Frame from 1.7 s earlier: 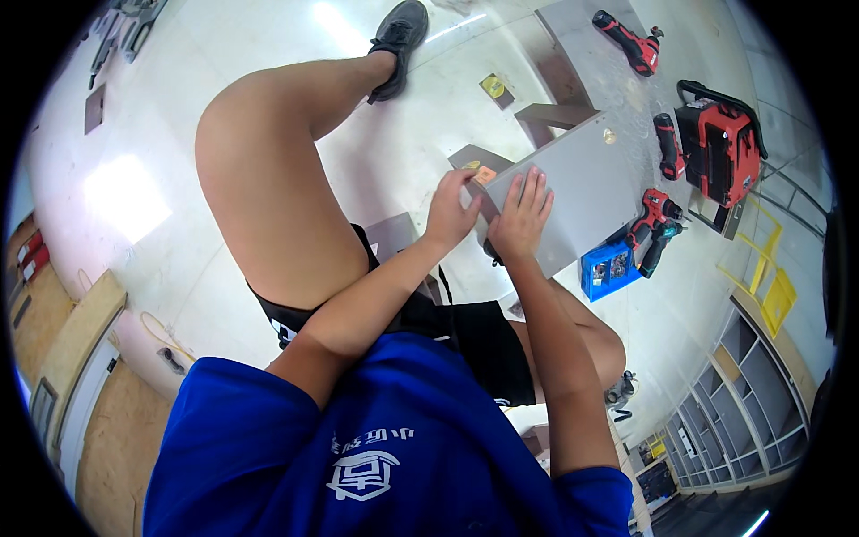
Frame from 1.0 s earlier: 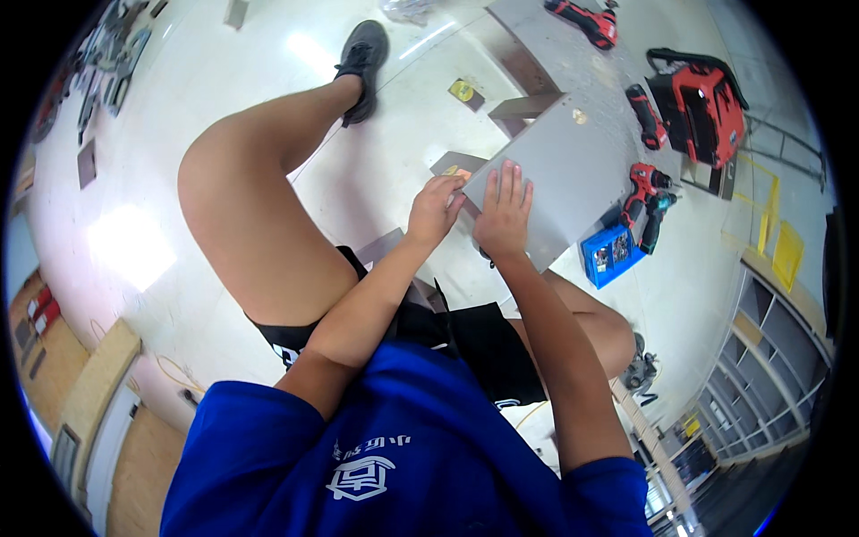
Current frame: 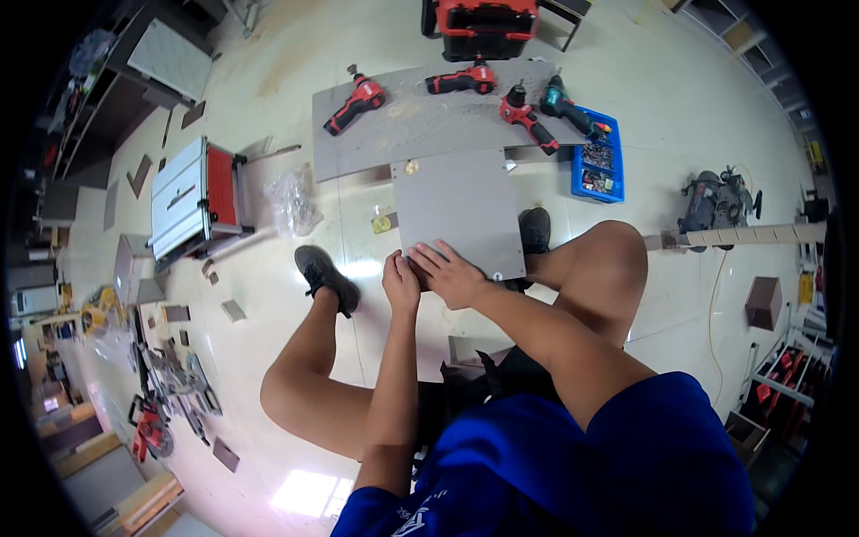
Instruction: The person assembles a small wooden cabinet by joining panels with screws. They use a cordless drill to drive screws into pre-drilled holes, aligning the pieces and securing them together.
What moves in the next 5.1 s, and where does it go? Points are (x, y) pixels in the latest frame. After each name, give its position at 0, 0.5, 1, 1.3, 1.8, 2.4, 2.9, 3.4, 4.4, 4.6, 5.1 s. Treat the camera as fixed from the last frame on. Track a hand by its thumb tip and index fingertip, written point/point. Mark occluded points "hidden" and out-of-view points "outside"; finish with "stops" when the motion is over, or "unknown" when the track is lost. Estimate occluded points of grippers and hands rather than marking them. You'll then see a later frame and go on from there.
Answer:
red and black 12V cordless drill: (466, 81) (466, 81) (466, 81) (466, 81) (466, 81) (466, 81) (466, 81) (466, 81) (449, 77) (369, 98) (323, 327)
left hand: (399, 260)/(399, 254) (389, 254)/(403, 261) (420, 99)/(393, 65) unknown
right hand: (443, 289)/(415, 263) (437, 290)/(414, 265) (433, 288)/(417, 266) (429, 290)/(413, 268) (437, 291)/(416, 265) (434, 302)/(416, 266) (440, 289)/(423, 265) (438, 290)/(418, 256) (444, 301)/(419, 263) (440, 291)/(417, 255) (452, 278)/(424, 244)

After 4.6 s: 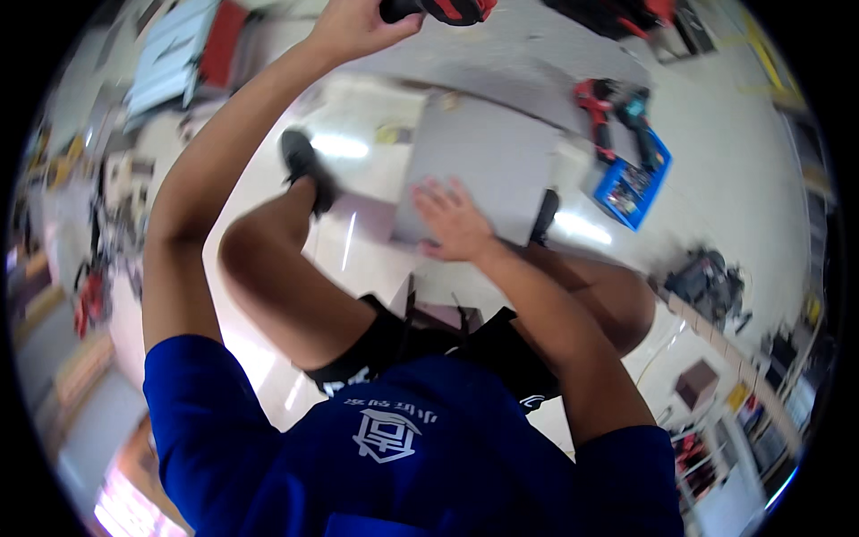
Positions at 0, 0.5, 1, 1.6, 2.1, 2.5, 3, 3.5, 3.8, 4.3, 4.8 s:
red and black 12V cordless drill: (440, 9) (285, 277) (348, 292) (363, 293) (353, 274) (353, 271) (367, 254) (366, 259) stops
left hand: (416, 28)/outside (311, 304)/(311, 279) (350, 315)/(355, 262) (355, 316)/(367, 267) (356, 295)/(355, 272) (356, 291)/(356, 252) (358, 271)/(367, 255) (350, 276)/(358, 259) stops
right hand: (424, 246)/(414, 199) (441, 238)/(427, 193) (438, 241)/(426, 197) (424, 242)/(418, 199) (424, 237)/(415, 196) (424, 233)/(414, 193) unknown

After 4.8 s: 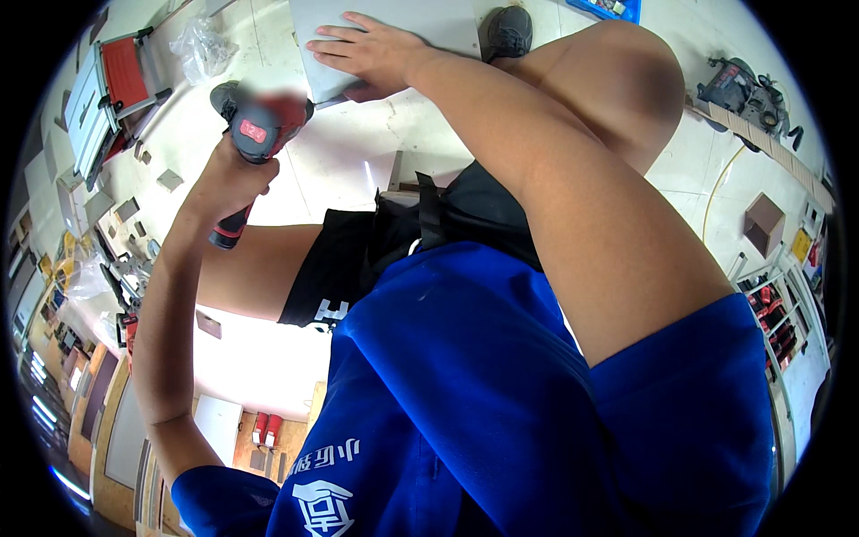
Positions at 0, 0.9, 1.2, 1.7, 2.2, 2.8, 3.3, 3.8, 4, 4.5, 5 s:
red and black 12V cordless drill: (262, 132) (265, 132) (265, 132) (266, 131) (267, 129) (269, 128) (271, 128) (269, 131) (268, 128) (270, 130) (198, 144)
left hand: (273, 163)/(272, 146) (279, 162)/(277, 143) (281, 161)/(279, 139) (282, 161)/(281, 142) (284, 159)/(283, 140) (288, 157)/(286, 140) (291, 154)/(288, 136) (292, 156)/(291, 135) (291, 158)/(291, 141) (293, 156)/(290, 142) (228, 163)/(227, 137)

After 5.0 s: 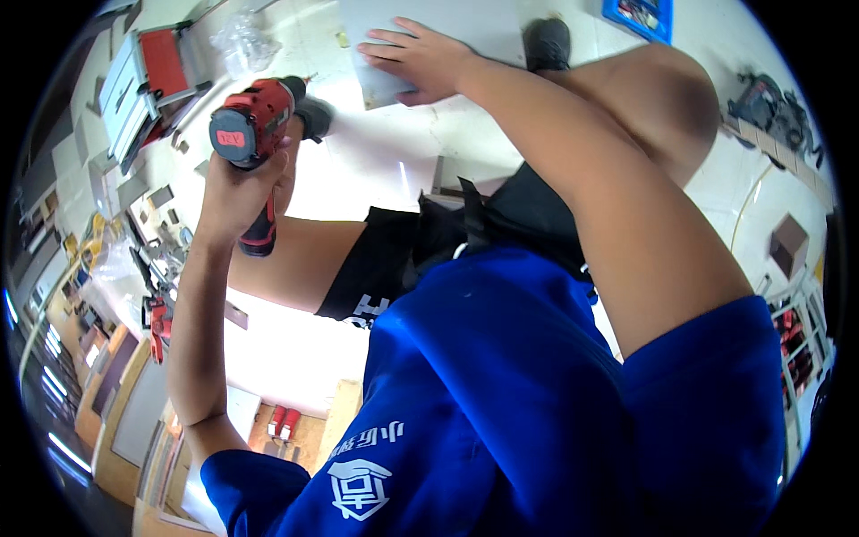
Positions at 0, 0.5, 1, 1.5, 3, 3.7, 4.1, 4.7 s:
red and black 12V cordless drill: (251, 132) (277, 22) outside outside stops
small brown wooden panel with orange and yellow stickers: hidden hidden hidden (376, 92) hidden hidden hidden (425, 98)
left hand: (281, 152)/(280, 128) (259, 48)/(246, 22) outside (275, 6)/outside (281, 260)/(286, 250) (232, 257)/(209, 251) (390, 121)/(381, 111) (398, 117)/(385, 98)
right hand: (406, 91)/(373, 56) (411, 99)/(382, 59) (419, 108)/(390, 66) (427, 96)/(392, 58) (613, 109)/(614, 98) (633, 126)/(634, 127) (641, 118)/(644, 119) (662, 87)/(663, 88)

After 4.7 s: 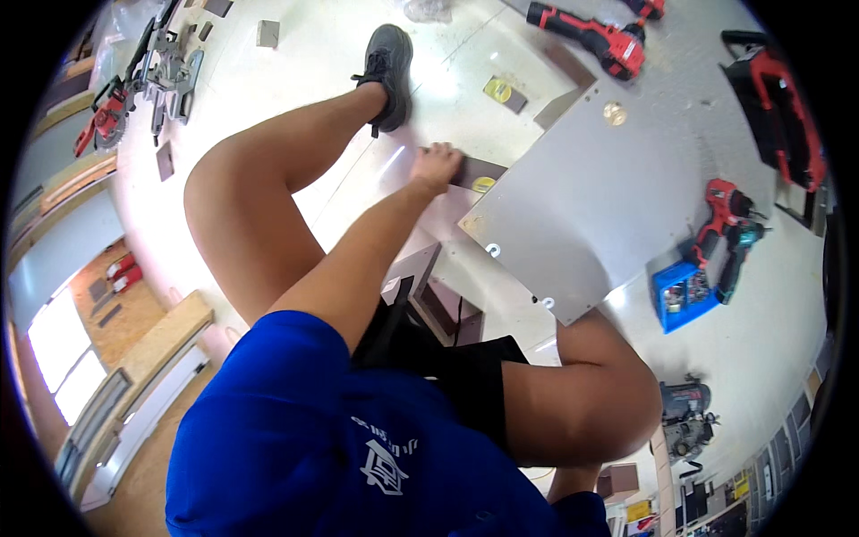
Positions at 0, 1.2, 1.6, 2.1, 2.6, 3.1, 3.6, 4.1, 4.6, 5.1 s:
red Devon cordless drill with black chuck: (719, 215) (719, 215) (719, 215) (719, 215) (719, 215) (719, 215) (723, 217) (740, 230) (766, 301) (760, 300)
small brown wooden panel with orange and yellow stickers: (476, 175) (451, 101) (437, 136) (433, 154) (439, 168) (440, 170) (445, 169) (463, 183) (496, 174) (511, 183)
small metal screw: hidden hidden hidden (760, 215) (756, 217) (759, 218) (774, 232) (793, 258) hidden hidden
left hand: (447, 179)/(457, 154) (423, 165)/(408, 128) (418, 185)/(405, 161) (413, 197)/(399, 171) (412, 204)/(401, 172) (410, 199)/(400, 171) (444, 189)/(436, 155) (447, 197)/(461, 161) (462, 188)/(489, 158) (470, 196)/(509, 168)
right hand: (629, 344)/(630, 343) (721, 354)/(725, 340) (759, 243)/(758, 240) (759, 216)/(759, 212) (761, 220)/(761, 218) (761, 220)/(762, 215) (701, 227)/(718, 236) (720, 238)/(722, 243) (744, 301)/(746, 295) (737, 307)/(739, 300)

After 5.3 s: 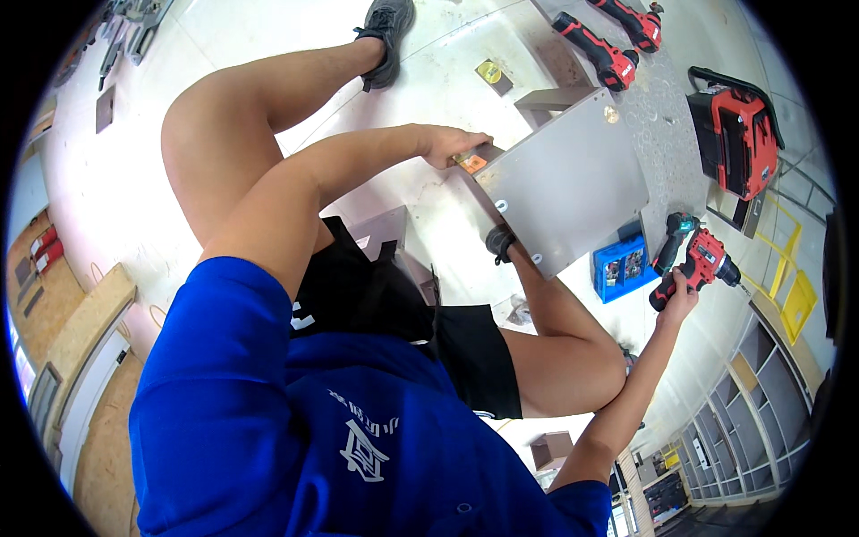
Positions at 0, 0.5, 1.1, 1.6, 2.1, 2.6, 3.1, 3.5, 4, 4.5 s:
red Devon cordless drill with black chuck: (699, 263) (700, 266) (693, 263) (660, 289) (534, 303) (550, 297) (536, 268) (533, 217) (540, 173) (539, 172)
small metal screw: hidden hidden hidden hidden (537, 216) (553, 216) (538, 190) (544, 133) (521, 109) hidden
right hand: (678, 269)/(679, 266) (678, 273)/(679, 270) (675, 272)/(678, 270) (624, 324)/(633, 273) (505, 345)/(504, 284) (511, 318)/(527, 268) (498, 287)/(513, 241) (494, 230)/(506, 188) (517, 198)/(509, 165) (522, 200)/(514, 165)

